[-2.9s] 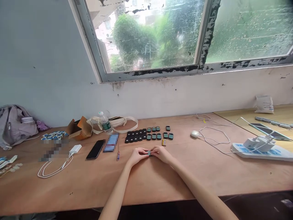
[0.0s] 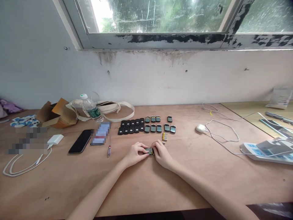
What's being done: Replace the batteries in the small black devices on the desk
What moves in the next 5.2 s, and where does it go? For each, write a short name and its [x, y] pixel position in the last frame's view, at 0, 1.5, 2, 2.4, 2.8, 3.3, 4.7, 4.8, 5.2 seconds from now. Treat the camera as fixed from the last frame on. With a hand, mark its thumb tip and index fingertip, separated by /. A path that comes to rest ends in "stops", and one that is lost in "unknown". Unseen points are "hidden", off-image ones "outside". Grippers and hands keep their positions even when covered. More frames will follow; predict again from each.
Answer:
small black device with screen: [150, 150] [150, 151] [150, 151] [151, 150] [150, 151] [151, 150] [152, 156] [152, 156] [158, 134]
yellow and silver battery: [153, 150] [155, 149] [154, 149] [161, 143] [170, 139] [162, 146] hidden hidden hidden
left hand: [149, 154]/[149, 155] [149, 154]/[148, 155] [149, 154]/[148, 155] [149, 154]/[148, 155] [149, 154]/[148, 154] [149, 154]/[148, 155] [155, 167]/[153, 149] [155, 164]/[152, 149] [142, 144]/[147, 143]
right hand: [156, 147]/[153, 150] [157, 146]/[154, 147] [155, 151]/[155, 146] [160, 144]/[160, 143] [171, 139]/[171, 137] [164, 147]/[161, 147] [151, 164]/[149, 147] [153, 164]/[149, 146] [158, 139]/[157, 127]

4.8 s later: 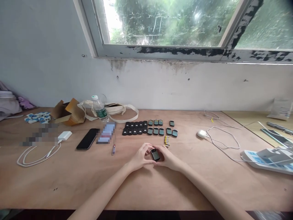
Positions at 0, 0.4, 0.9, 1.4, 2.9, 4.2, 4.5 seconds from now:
small black device with screen: [155, 155] [161, 135] [167, 122] stops
small black device with screen: [161, 122] [161, 122] [161, 122] [162, 120] [155, 154] [154, 152] [155, 156]
yellow and silver battery: hidden hidden hidden hidden [158, 152] [166, 145] [166, 145]
left hand: [157, 164]/[155, 149] [146, 144]/[150, 144] [146, 144]/[147, 140] [145, 144]/[147, 141] [153, 159]/[154, 160] [154, 155]/[154, 155] [149, 148]/[155, 151]
right hand: [155, 164]/[152, 147] [160, 141]/[160, 130] [166, 126]/[166, 118] [162, 123]/[163, 116] [160, 147]/[161, 153] [163, 153]/[163, 148] [154, 166]/[156, 147]

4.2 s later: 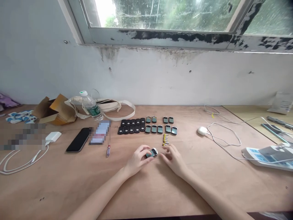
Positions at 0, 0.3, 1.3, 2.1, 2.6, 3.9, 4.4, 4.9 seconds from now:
small black device with screen: [152, 153] [153, 158] hidden [159, 120] stops
small black device with screen: [154, 120] [154, 120] [154, 119] [151, 153] stops
left hand: [152, 157]/[152, 156] [147, 150]/[153, 152] [143, 146]/[148, 150] [146, 148]/[149, 147] [151, 157]/[152, 158] stops
right hand: [162, 154]/[162, 148] [152, 167]/[154, 148] [155, 122]/[154, 111] [152, 155]/[152, 150] [157, 149]/[154, 152] [157, 148]/[154, 151] [156, 145]/[155, 150] [156, 151]/[159, 152]

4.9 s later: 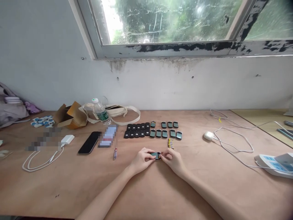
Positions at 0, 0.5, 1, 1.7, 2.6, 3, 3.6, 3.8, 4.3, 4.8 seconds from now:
small black device with screen: [156, 156] [157, 156] [157, 161] [159, 124] stops
small black device with screen: [153, 124] [153, 124] [153, 124] [153, 124] [153, 156] stops
yellow and silver battery: [161, 155] [170, 153] stops
yellow and silver battery: hidden hidden hidden hidden hidden [157, 157] [158, 157] [158, 157] [159, 157] [166, 160]
left hand: [155, 159]/[157, 160] [154, 161]/[156, 159] [152, 156]/[153, 148] [146, 151]/[149, 147] [148, 153]/[152, 148] [154, 160]/[156, 162] [155, 161]/[155, 163] [155, 161]/[155, 162] [155, 161]/[156, 162] [155, 160]/[155, 158]
right hand: [161, 155]/[164, 157] [171, 154]/[171, 154] [157, 167]/[157, 152] [158, 127]/[158, 118] [153, 157]/[155, 153] [159, 156]/[156, 159] [160, 154]/[158, 157] [161, 154]/[160, 157] [159, 157]/[162, 160] [167, 161]/[166, 163]

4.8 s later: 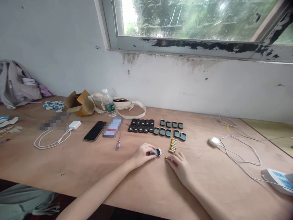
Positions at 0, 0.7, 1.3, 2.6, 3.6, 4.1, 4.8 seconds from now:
small black device with screen: [156, 152] [155, 153] [156, 153] [158, 140] [158, 122] stops
small black device with screen: [183, 137] [183, 137] [183, 137] [183, 137] [182, 135] [186, 136] [159, 156]
yellow and silver battery: [167, 158] hidden hidden hidden [171, 153] stops
left hand: [156, 157]/[157, 154] [153, 148]/[156, 148] [156, 156]/[157, 149] [151, 143]/[155, 146] [146, 141]/[150, 140] [146, 142]/[151, 141] [157, 153]/[156, 145]
right hand: [168, 159]/[167, 161] [155, 162]/[157, 150] [156, 159]/[158, 146] [158, 144]/[159, 134] [182, 138]/[180, 136] [183, 138]/[188, 131] [161, 156]/[161, 150]

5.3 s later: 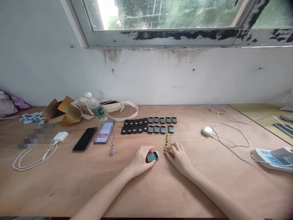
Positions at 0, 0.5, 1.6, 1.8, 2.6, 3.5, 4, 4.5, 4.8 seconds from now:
small black device with screen: [152, 157] [154, 158] [156, 157] [157, 157] [155, 156] [156, 156] [169, 140] [179, 131] [178, 130]
yellow and silver battery: [166, 150] [164, 151] [162, 151] [161, 154] [158, 156] [159, 152] hidden hidden hidden
left hand: [155, 160]/[156, 149] [155, 162]/[156, 155] [154, 159]/[156, 160] [154, 159]/[156, 160] [154, 159]/[157, 160] [156, 160]/[157, 152] [147, 150]/[149, 142] stops
right hand: [166, 151]/[168, 152] [166, 152]/[166, 154] [162, 148]/[161, 150] [161, 150]/[162, 150] [158, 151]/[158, 154] [159, 159]/[158, 150] [168, 144]/[172, 133] [177, 133]/[178, 124] [173, 132]/[172, 122]

